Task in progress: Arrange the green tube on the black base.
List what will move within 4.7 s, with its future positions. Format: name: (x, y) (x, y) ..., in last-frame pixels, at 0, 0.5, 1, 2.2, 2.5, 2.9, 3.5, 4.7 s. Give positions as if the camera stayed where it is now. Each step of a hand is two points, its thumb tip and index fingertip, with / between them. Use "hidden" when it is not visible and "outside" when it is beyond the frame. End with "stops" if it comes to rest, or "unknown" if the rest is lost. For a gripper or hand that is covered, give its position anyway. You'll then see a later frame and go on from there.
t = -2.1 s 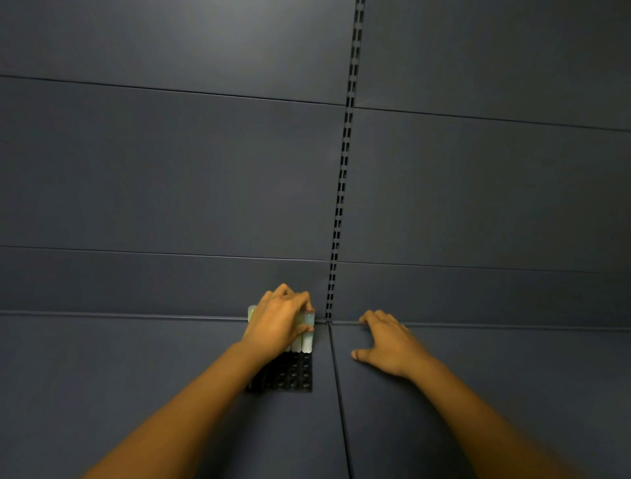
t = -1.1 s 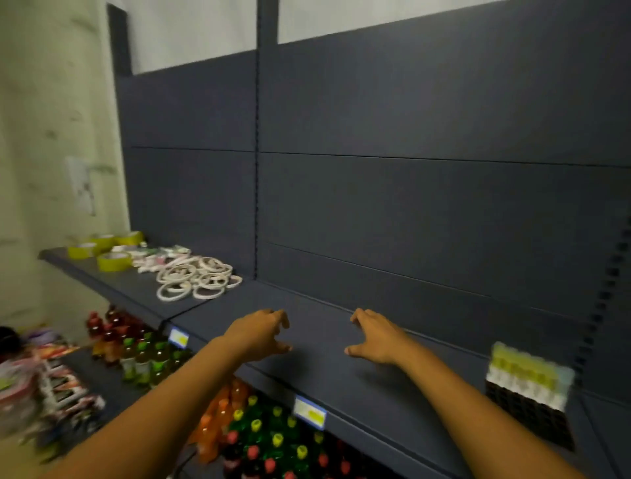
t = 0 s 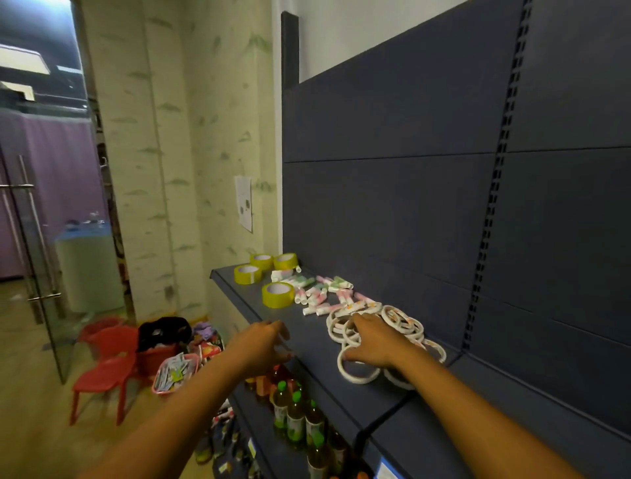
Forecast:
teal glue tube: hidden hidden hidden (281, 251) (281, 246) (280, 247) (312, 243) outside
teal glue tube: hidden hidden (313, 289) (313, 289) (313, 289) (312, 283) (339, 266) outside
left hand: (293, 352)/(288, 334) (251, 294)/(250, 286) (259, 273)/(259, 269) (280, 257)/(279, 250) (280, 252)/(280, 246) (279, 253)/(279, 246) (311, 250)/(311, 242) outside
right hand: (341, 353)/(351, 328) (293, 301)/(303, 289) (297, 280)/(306, 269) (308, 277)/(316, 272) (308, 277)/(316, 272) (307, 281)/(318, 275) (337, 268)/(340, 253) outside

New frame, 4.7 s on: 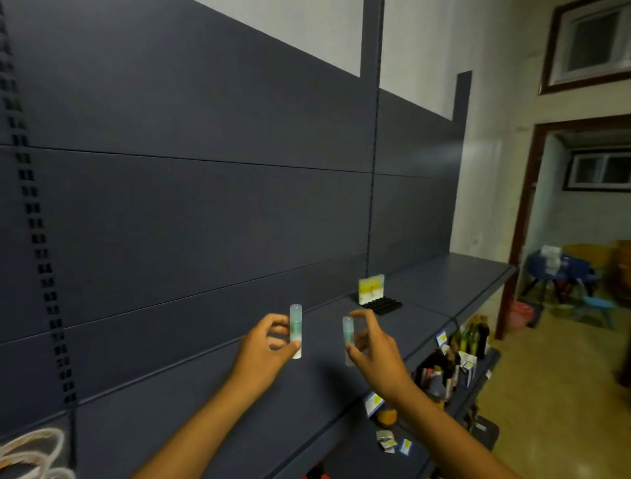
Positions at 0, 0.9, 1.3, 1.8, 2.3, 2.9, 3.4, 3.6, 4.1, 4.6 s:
teal glue tube: (296, 331) (362, 279) (372, 279) (373, 287) (374, 289) (375, 290) (375, 290) (375, 290) (375, 290) hidden
teal glue tube: (348, 339) (389, 278) (386, 272) (384, 275) (390, 278) (384, 281) (383, 284) (384, 284) (393, 286) hidden
left hand: (298, 343)/(293, 327) (364, 286)/(359, 268) (372, 285)/(371, 268) (373, 292)/(372, 276) (373, 293)/(370, 279) (357, 299)/(340, 285) (355, 296)/(339, 285) (354, 301)/(338, 289) (327, 331)/(308, 320) outside
right hand: (349, 343)/(349, 315) (388, 281)/(388, 265) (386, 278)/(383, 263) (381, 281)/(379, 266) (386, 282)/(383, 269) (378, 285)/(376, 273) (376, 290)/(373, 278) (377, 288)/(374, 275) (346, 320)/(334, 303) outside/(153, 439)

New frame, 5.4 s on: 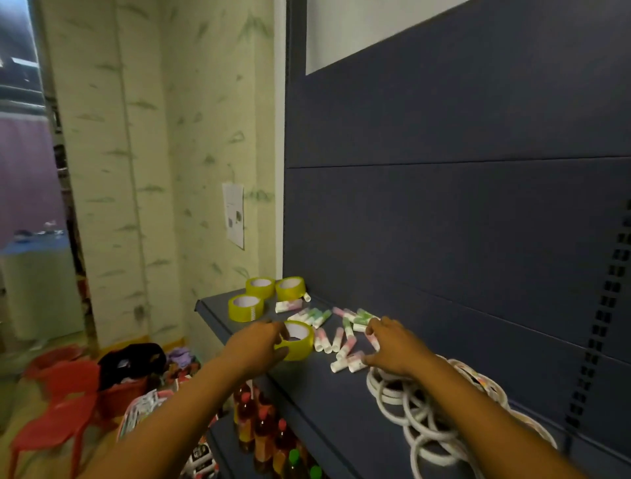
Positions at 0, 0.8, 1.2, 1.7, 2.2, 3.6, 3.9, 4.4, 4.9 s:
teal glue tube: hidden (310, 314) (315, 315) (299, 274) (269, 255) (269, 253) (276, 254) (340, 262) (552, 367)
green glue tube: hidden (338, 320) (338, 320) (338, 320) (338, 320) (324, 308) (328, 301) (399, 305) outside
left hand: (289, 348)/(287, 334) (312, 310)/(307, 306) (315, 315)/(312, 306) (300, 282)/(295, 277) (270, 262)/(267, 259) (270, 259)/(267, 254) (277, 260)/(274, 256) (341, 270)/(338, 265) (555, 384)/(547, 368)
right hand: (359, 356)/(366, 330) (344, 309)/(359, 298) (362, 311)/(373, 301) (365, 320)/(366, 318) (339, 318)/(344, 318) (330, 316)/(334, 318) (333, 309)/(337, 309) (404, 319)/(410, 312) outside

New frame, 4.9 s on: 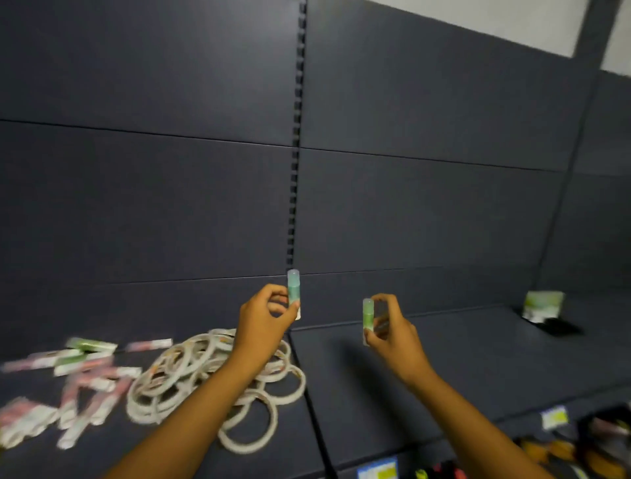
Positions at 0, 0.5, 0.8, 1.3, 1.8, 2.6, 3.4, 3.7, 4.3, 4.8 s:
teal glue tube: (294, 293) (493, 306) (531, 285) (571, 282) (571, 288) (561, 304) (562, 305) (562, 305) (562, 305) hidden
green glue tube: (368, 321) (560, 347) (593, 321) (617, 299) (596, 285) (584, 297) (577, 298) (575, 301) (575, 303) hidden
left hand: (298, 303)/(291, 296) (495, 317)/(494, 282) (531, 295)/(534, 267) (574, 289)/(571, 270) (570, 289)/(568, 280) (561, 301)/(554, 292) (545, 305)/(519, 288) (543, 307)/(517, 293) (541, 313)/(518, 300) (531, 314)/(508, 302)
right hand: (368, 331)/(370, 304) (555, 355)/(562, 324) (589, 328)/(596, 301) (613, 305)/(621, 282) (592, 291)/(594, 272) (580, 304)/(580, 285) (570, 304)/(573, 287) (568, 307)/(571, 290) (569, 309)/(568, 292) (556, 305)/(548, 288)

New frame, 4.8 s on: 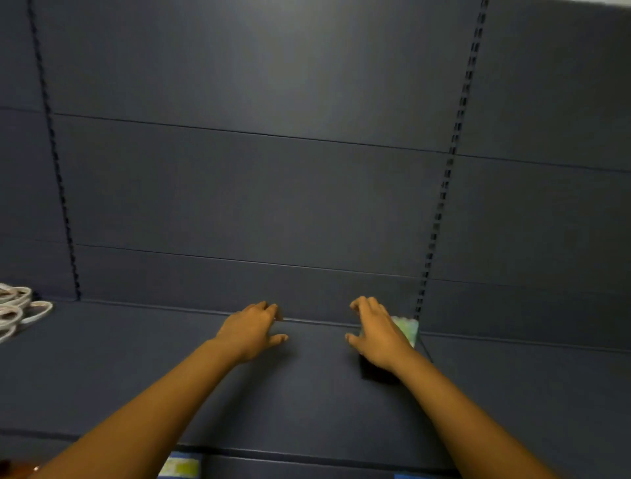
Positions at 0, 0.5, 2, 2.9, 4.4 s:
left hand: (287, 334)/(280, 314) outside outside outside outside
right hand: (346, 331)/(351, 307) (74, 361)/(106, 319) outside outside outside

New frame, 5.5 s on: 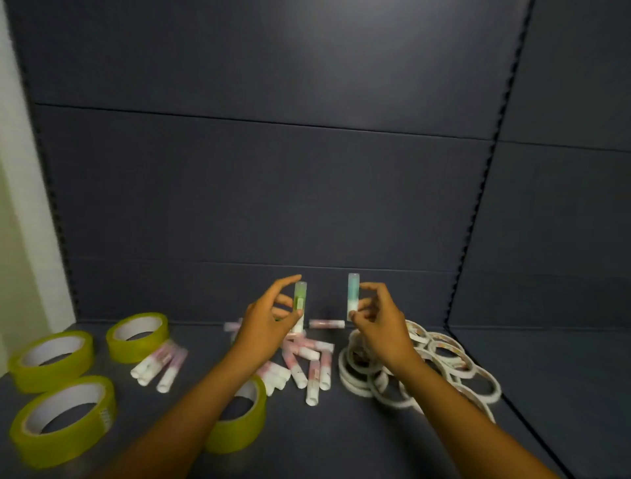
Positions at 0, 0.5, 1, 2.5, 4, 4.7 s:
teal glue tube: (353, 296) (586, 342) outside outside outside outside
green glue tube: (299, 306) (500, 327) outside outside outside outside
left hand: (300, 311)/(299, 276) (500, 330)/(505, 295) outside outside outside outside
right hand: (354, 312)/(357, 287) (571, 358)/(595, 315) outside outside outside outside

